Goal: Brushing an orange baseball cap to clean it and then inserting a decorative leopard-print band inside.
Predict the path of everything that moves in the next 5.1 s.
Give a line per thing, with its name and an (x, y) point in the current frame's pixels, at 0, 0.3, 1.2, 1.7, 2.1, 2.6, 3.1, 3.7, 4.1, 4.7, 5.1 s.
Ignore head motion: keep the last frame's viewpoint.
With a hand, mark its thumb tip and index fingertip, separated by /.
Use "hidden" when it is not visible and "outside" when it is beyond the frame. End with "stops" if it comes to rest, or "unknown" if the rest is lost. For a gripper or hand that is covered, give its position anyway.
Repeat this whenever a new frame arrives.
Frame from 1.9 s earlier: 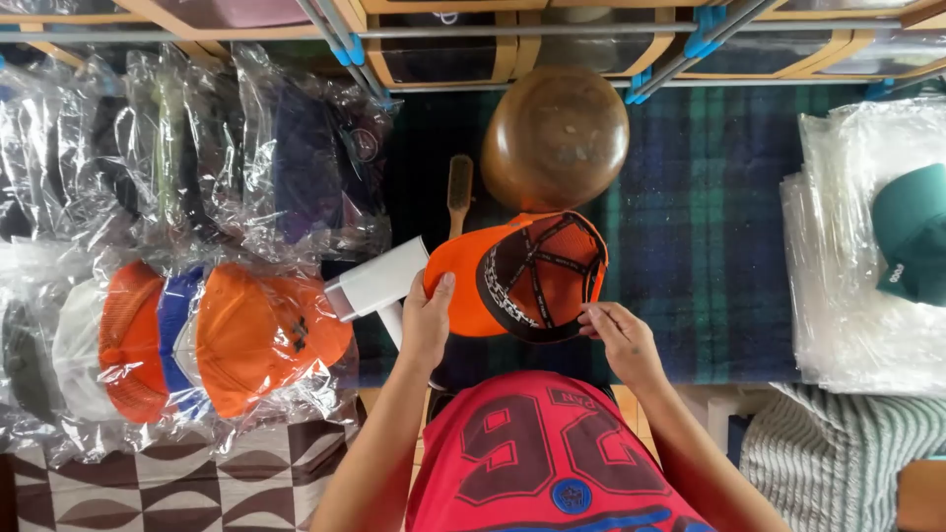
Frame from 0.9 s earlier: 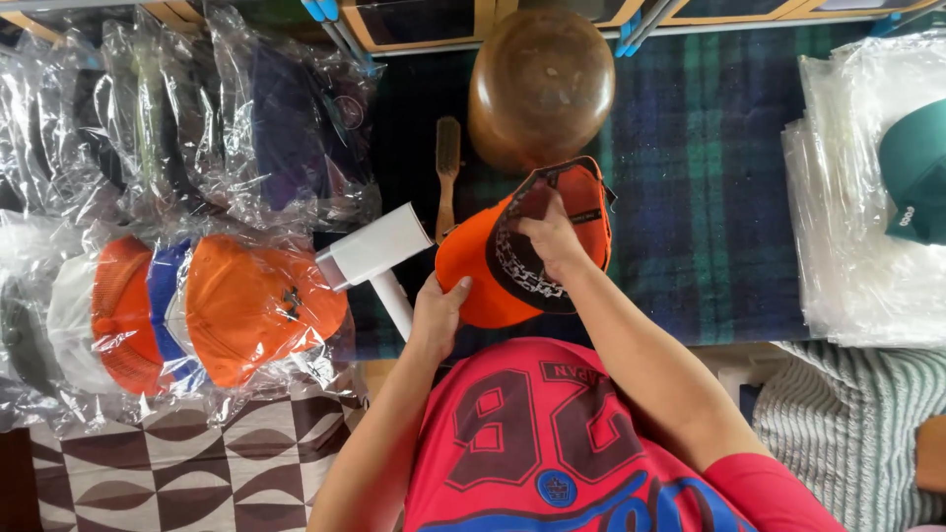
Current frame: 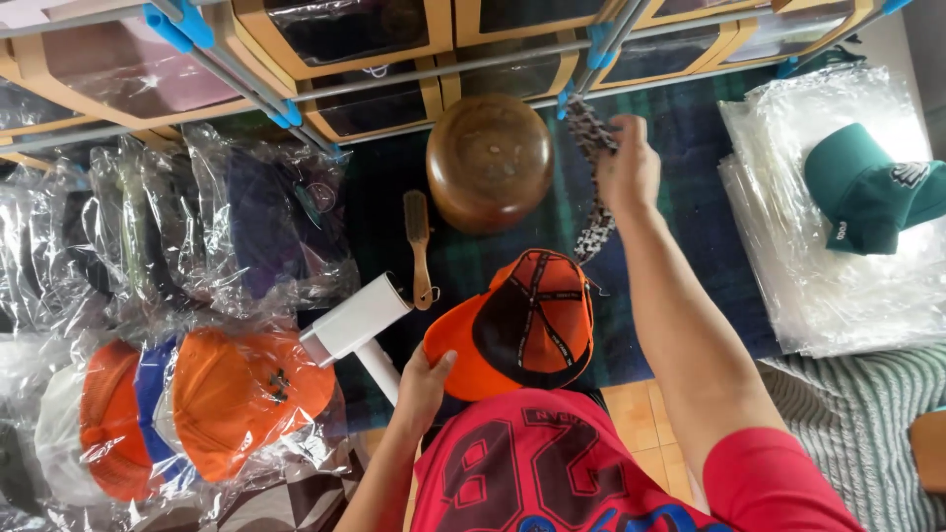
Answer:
orange baseball cap with black sweatband: (513, 325) (515, 332) (519, 310) (528, 318) (533, 287) (564, 302) (547, 308) (547, 296) (544, 290) (545, 296) (542, 300)
leopard-print band: (596, 180) (545, 202) hidden hidden hidden hidden hidden hidden hidden hidden hidden
wooden cleaning brush: (418, 248) (418, 248) (413, 243) (403, 295) (582, 314) (509, 333) (537, 265) (520, 271) (514, 303) (498, 324) (526, 273)
left hand: (456, 346)/(449, 335) (457, 347)/(456, 337) (464, 351)/(448, 339) (475, 357)/(464, 340) (494, 340)/(485, 323) (514, 369)/(509, 343) (492, 338)/(488, 319) (487, 332)/(487, 318) (481, 324)/(475, 306) (503, 344)/(486, 320) (502, 343)/(488, 324)
right hand: (611, 145)/(614, 122) (544, 130)/(539, 124) (406, 264)/(426, 242) (452, 291)/(444, 270) (611, 352)/(614, 327) (531, 347)/(532, 326) (545, 288)/(568, 287) (532, 292)/(556, 289) (522, 324)/(552, 318) (507, 337)/(539, 326) (530, 293)/(561, 292)

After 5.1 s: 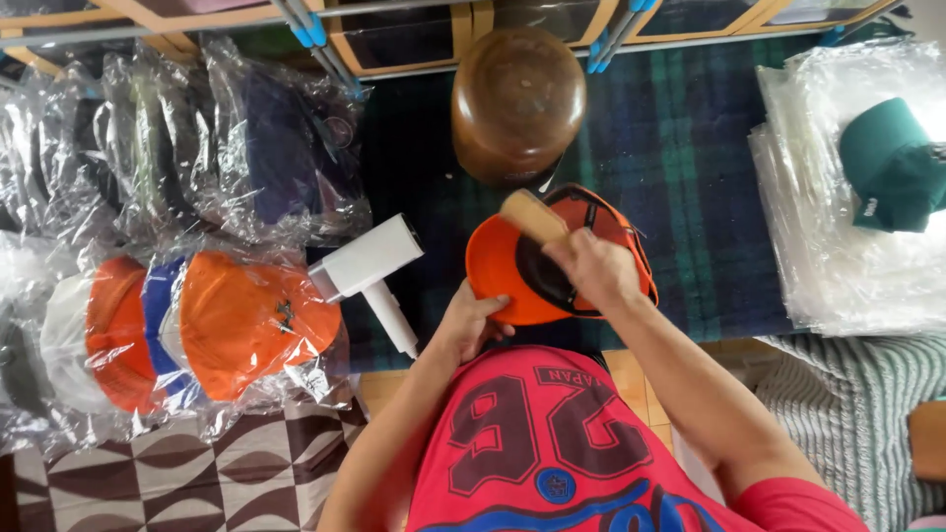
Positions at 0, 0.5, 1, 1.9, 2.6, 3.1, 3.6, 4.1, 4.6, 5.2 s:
wooden cleaning brush: (544, 226) (494, 270) (553, 231) (547, 234) (512, 273) (519, 269) (557, 226) (566, 220) (523, 251) (540, 222)
right hand: (546, 248)/(578, 250) (509, 294)/(536, 279) (551, 258)/(581, 268) (549, 257)/(580, 260) (538, 286)/(551, 278) (538, 283)/(563, 283) (558, 252)/(586, 258) (567, 242)/(595, 252) (540, 276)/(564, 269) (543, 246)/(574, 252)

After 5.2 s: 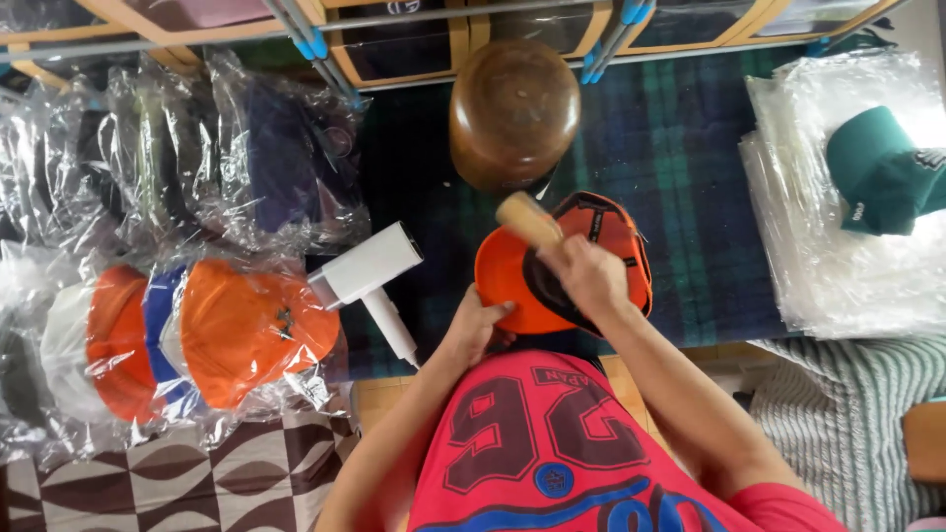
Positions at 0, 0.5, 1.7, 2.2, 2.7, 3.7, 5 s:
orange baseball cap with black sweatband: (563, 265) (568, 266) (568, 264) (568, 267) (548, 262) (519, 244) (514, 239)
wooden cleaning brush: (537, 229) (517, 284) (524, 257) (505, 293) (538, 271) (608, 266) (564, 281)
left hand: (516, 302)/(503, 288) (517, 305)/(501, 282) (518, 300)/(504, 284) (514, 314)/(506, 295) (514, 303)/(489, 285) (502, 277)/(478, 262) (497, 276)/(471, 250)
right hand: (539, 252)/(570, 258) (529, 299)/(560, 289) (532, 274)/(562, 274) (520, 310)/(550, 298) (549, 292)/(580, 296) (606, 292)/(626, 307) (574, 306)/(595, 315)

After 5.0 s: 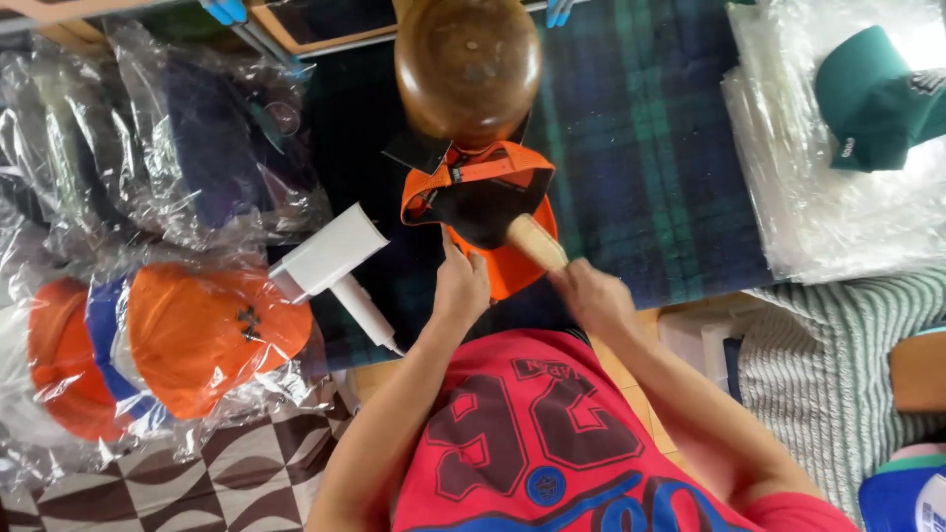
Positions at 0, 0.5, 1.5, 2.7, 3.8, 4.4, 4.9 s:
orange baseball cap with black sweatband: (483, 211) (482, 213) (476, 215) (497, 223) (519, 216) (494, 224) (511, 220)
wooden cleaning brush: (542, 250) (525, 287) (582, 244) (498, 251) (565, 196) (515, 228) (548, 191)
left hand: (468, 253)/(439, 228) (468, 250)/(438, 226) (465, 248)/(445, 226) (482, 269)/(471, 252) (483, 265)/(464, 252) (473, 269)/(467, 261) (475, 263)/(473, 257)
right hand: (554, 276)/(577, 283) (538, 308)/(564, 310) (588, 272)/(608, 280) (518, 276)/(520, 265) (583, 232)/(579, 211) (531, 245)/(535, 243) (561, 220)/(558, 199)

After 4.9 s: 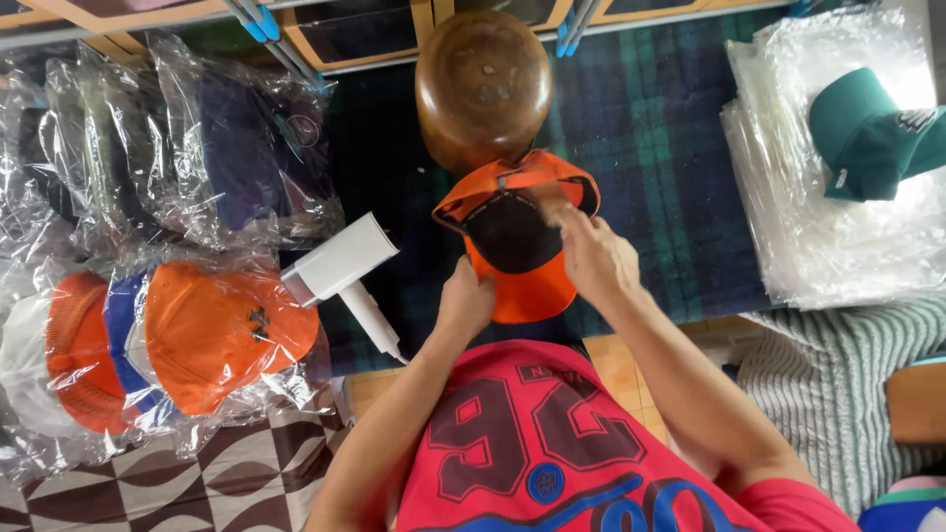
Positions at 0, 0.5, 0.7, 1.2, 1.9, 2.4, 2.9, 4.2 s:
wooden cleaning brush: (554, 207) (543, 244) (507, 247) (528, 263) (521, 251) (538, 216) (550, 218) (516, 254)
right hand: (567, 234)/(564, 214) (543, 265)/(538, 249) (524, 275)/(526, 263) (559, 294)/(554, 287) (549, 282)/(544, 278) (557, 243)/(557, 245) (564, 245)/(568, 237) (531, 287)/(528, 273)

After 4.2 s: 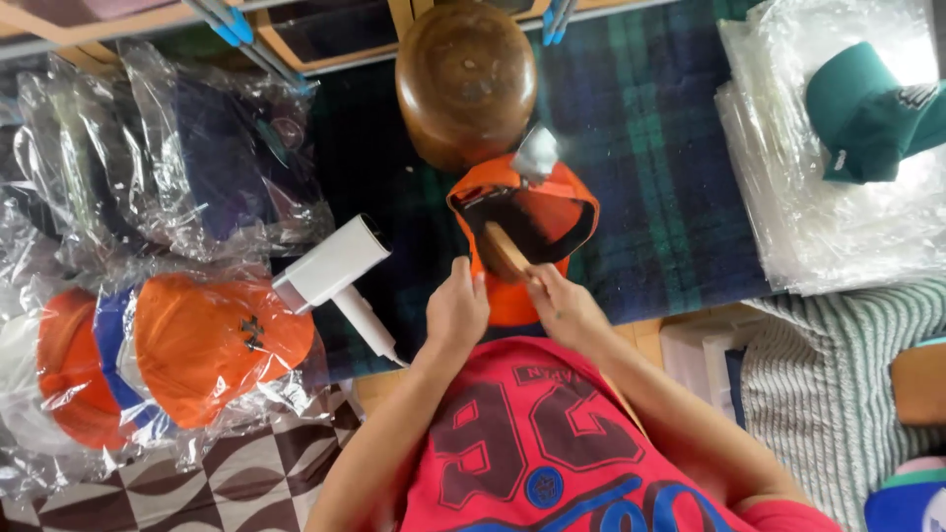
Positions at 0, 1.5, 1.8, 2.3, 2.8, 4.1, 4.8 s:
orange baseball cap with black sweatband: (522, 232) (509, 231) (504, 233) (502, 227) (504, 227) (500, 230) (494, 232)
wooden cleaning brush: (510, 253) (509, 247) (542, 227) (524, 263) (522, 261) (500, 267) (518, 248)
left hand: (478, 274)/(468, 265) (468, 272)/(462, 263) (466, 275)/(463, 268) (463, 270)/(461, 267) (467, 271)/(466, 269) (461, 277)/(447, 270) (452, 274)/(435, 271)
right hand: (526, 285)/(523, 271) (522, 276)/(530, 262) (552, 253)/(560, 229) (553, 299)/(545, 279) (536, 289)/(555, 292) (520, 293)/(533, 287) (544, 282)/(549, 277)

